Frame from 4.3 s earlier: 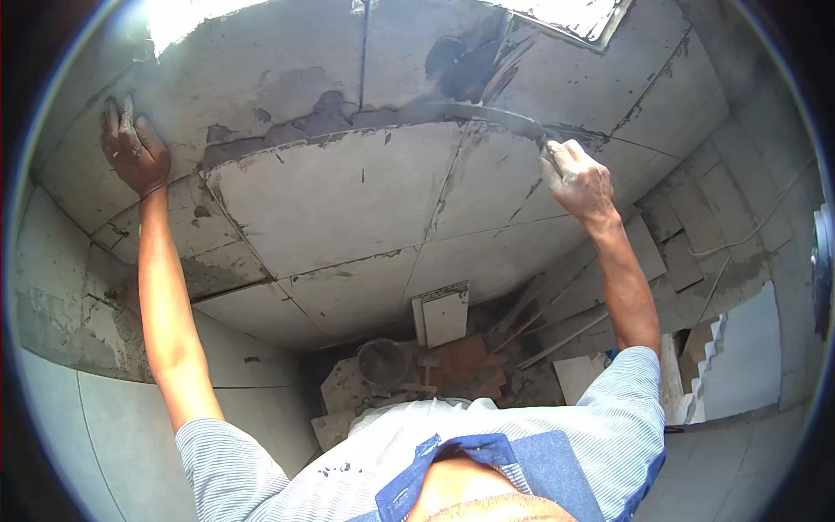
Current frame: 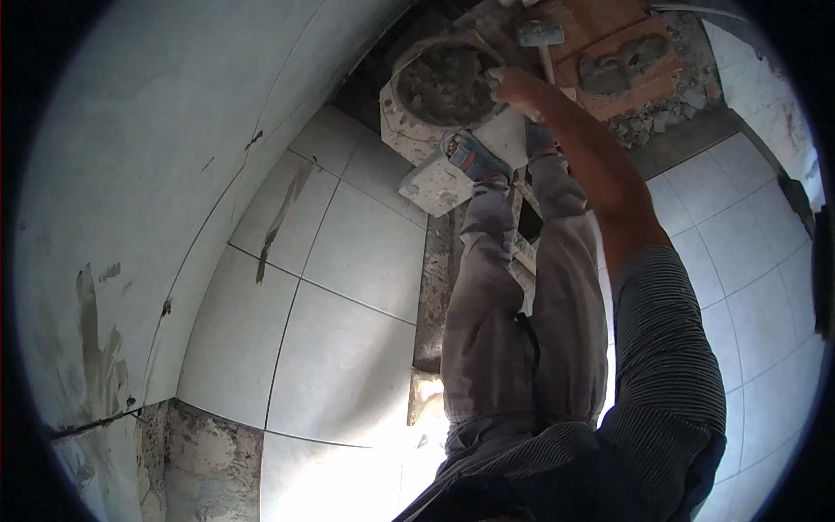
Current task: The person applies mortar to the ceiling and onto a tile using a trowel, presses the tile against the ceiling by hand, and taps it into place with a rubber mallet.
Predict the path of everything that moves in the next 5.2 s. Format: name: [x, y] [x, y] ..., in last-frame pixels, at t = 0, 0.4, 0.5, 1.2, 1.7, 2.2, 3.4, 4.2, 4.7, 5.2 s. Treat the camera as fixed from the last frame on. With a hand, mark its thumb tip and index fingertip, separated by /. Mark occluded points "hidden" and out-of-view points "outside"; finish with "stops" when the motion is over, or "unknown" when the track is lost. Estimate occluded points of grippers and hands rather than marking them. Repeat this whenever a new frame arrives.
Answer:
steel trowel with wooden handle: [478, 81] [498, 115] [510, 162] hidden hidden hidden hidden hidden hidden [604, 174]
right hand: [498, 97]/[493, 70] [560, 188]/[543, 138] [586, 249]/[570, 182] unknown

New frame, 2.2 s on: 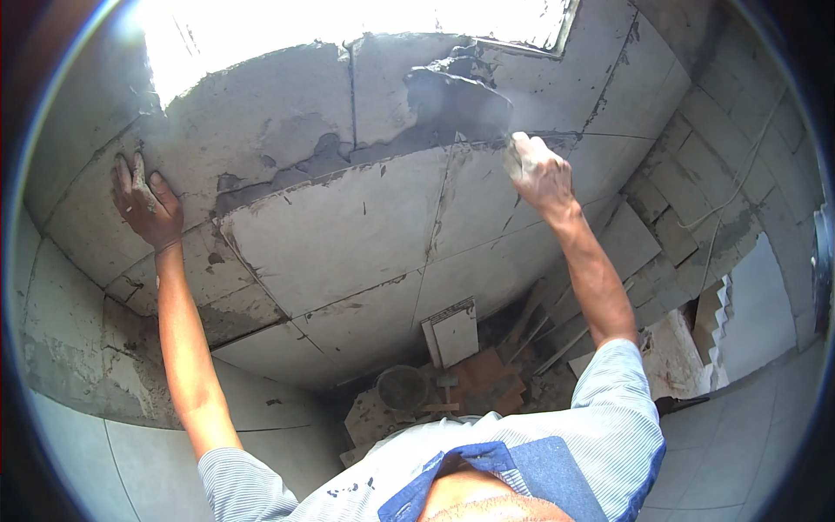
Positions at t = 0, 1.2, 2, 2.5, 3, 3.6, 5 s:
steel trowel with wooden handle: [480, 112] [421, 187] [337, 209] [320, 244] [458, 399] [405, 377] [411, 389]
left hand: [155, 171]/[139, 151] [156, 167]/[143, 147] [161, 163]/[144, 148] [163, 166]/[143, 150] [117, 223]/[101, 223] [383, 445]/[378, 447] [469, 416]/[461, 418]
right hand: [514, 149]/[523, 146] [419, 230]/[428, 233] [335, 256]/[344, 264] [339, 298]/[347, 291] [453, 414]/[456, 411] [403, 400]/[408, 404] [539, 382]/[538, 378]

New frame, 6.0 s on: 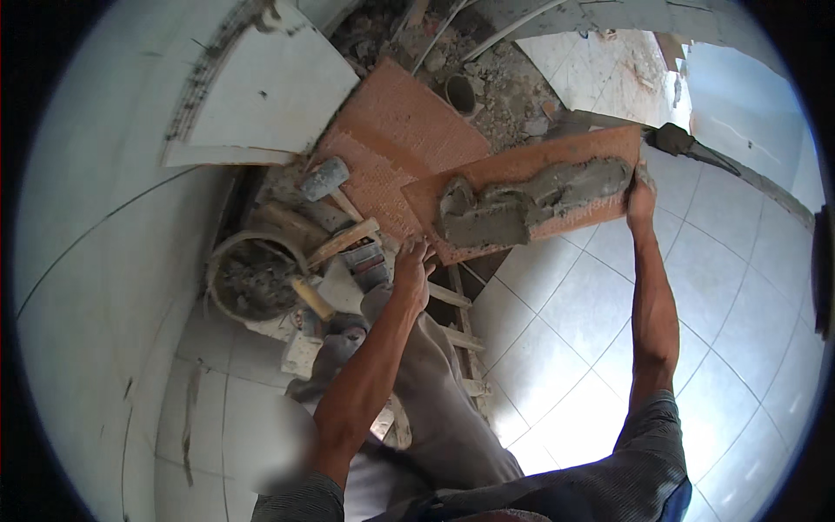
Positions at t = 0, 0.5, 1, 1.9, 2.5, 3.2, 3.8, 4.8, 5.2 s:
tile with mortar on its orange back: [528, 196] outside hidden hidden hidden hidden hidden hidden hidden
left hand: [423, 239]/[420, 234] outside unknown
right hand: [638, 164]/[627, 161] [769, 328]/[739, 287] unknown

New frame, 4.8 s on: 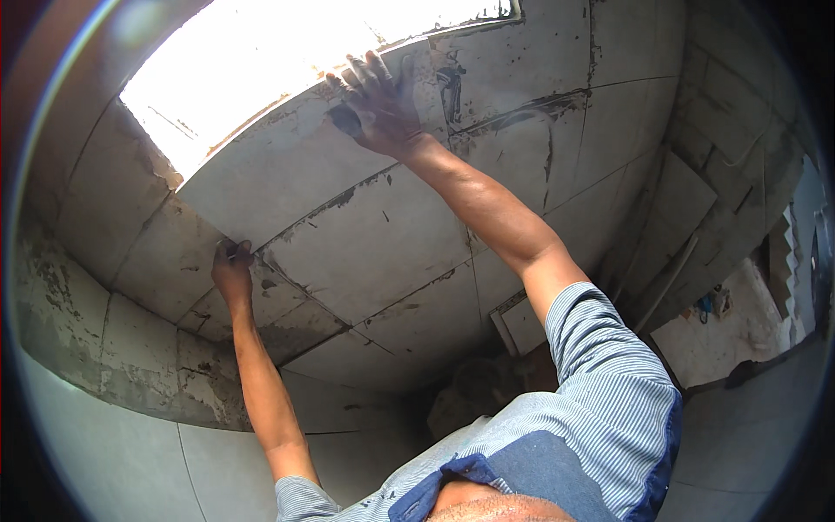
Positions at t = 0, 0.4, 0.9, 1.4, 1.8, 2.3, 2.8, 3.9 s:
tile with mortar on its orange back: [308, 151] [309, 150] [303, 157] [307, 152] [309, 145] [309, 158] [315, 157] [359, 217]
left hand: [245, 243]/[238, 246] [247, 242]/[239, 246] [257, 230]/[216, 243] [260, 226]/[221, 235] [265, 223]/[223, 234] [263, 223]/[236, 236] [268, 228]/[239, 238] [278, 246]/[311, 214]
right hand: [326, 118]/[322, 81] [325, 118]/[325, 81] [354, 137]/[348, 80] [341, 123]/[322, 80] [352, 112]/[340, 81] [383, 97]/[353, 57] [387, 92]/[379, 66] [488, 182]/[484, 164]

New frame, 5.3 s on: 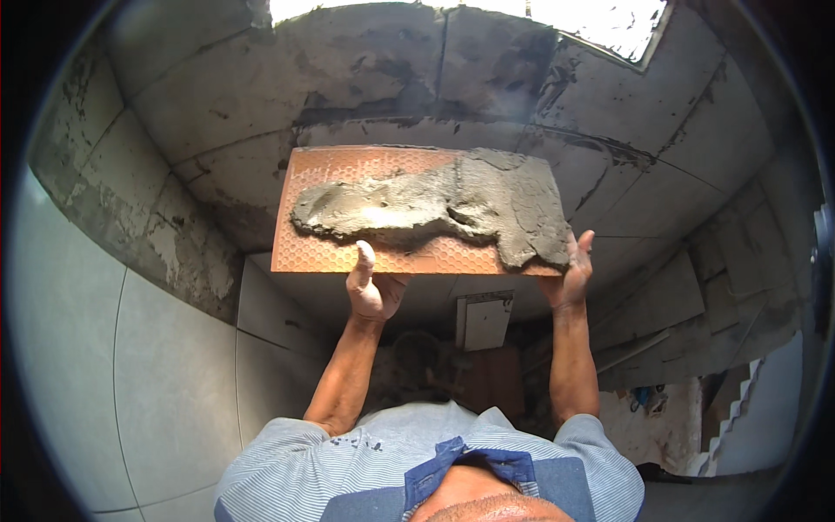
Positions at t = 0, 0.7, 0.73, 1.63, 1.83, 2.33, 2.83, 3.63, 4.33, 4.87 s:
tile with mortar on its orange back: [424, 211] [415, 229] [417, 230] [452, 310] [453, 330] [484, 343] [491, 365] [492, 393] [495, 388] [499, 389]
left hand: [359, 245]/[387, 222] [364, 248]/[396, 235] [365, 249]/[396, 237] [418, 310]/[427, 312] [421, 331]/[429, 331] [460, 331]/[466, 335] [474, 347]/[479, 354] [480, 367]/[481, 372] stops
right hand: [591, 233]/[550, 213] [584, 242]/[539, 236] [585, 243]/[541, 237] [559, 345]/[535, 342] [536, 369]/[520, 367] [538, 389]/[527, 383] [527, 409]/[518, 407] [519, 425]/[509, 427] [527, 416]/[519, 420] [532, 421]/[527, 427]

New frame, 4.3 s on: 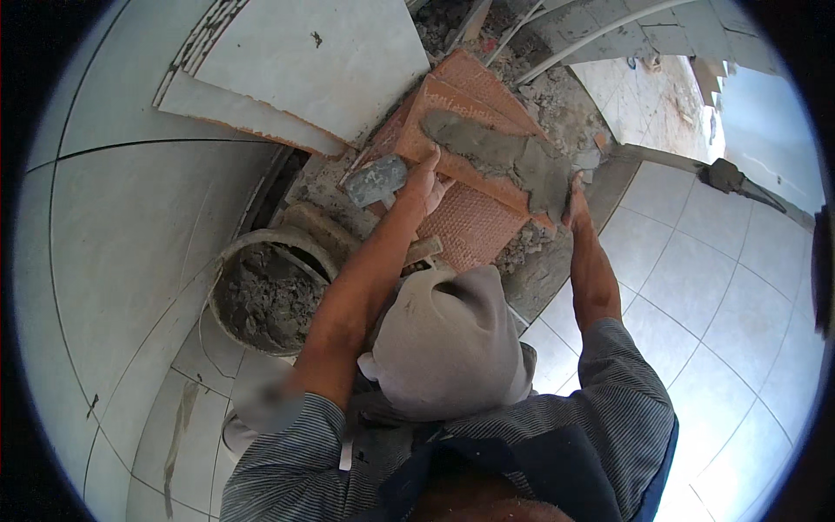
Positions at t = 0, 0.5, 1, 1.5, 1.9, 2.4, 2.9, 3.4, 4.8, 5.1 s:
steel trowel with wooden handle: [338, 320] [338, 320] [338, 320] [339, 297] [307, 263] [566, 175] [578, 189] [586, 177] [558, 191] [594, 182]
tile with mortar on its orange back: [491, 150] [498, 146] [461, 139] [501, 160] stops
left hand: [438, 144]/[439, 145] [448, 145]/[443, 147] [435, 137]/[444, 140] [193, 291]/[187, 262] [206, 298]/[186, 275] [209, 301]/[196, 271] stops
right hand: [581, 172]/[559, 176] [589, 173]/[575, 179] [567, 158]/[573, 154] [345, 326]/[328, 303] [336, 300]/[332, 282] [554, 243]/[576, 221] [549, 225]/[556, 225] [566, 225]/[573, 218] [547, 237]/[559, 226] [582, 230]/[588, 220]

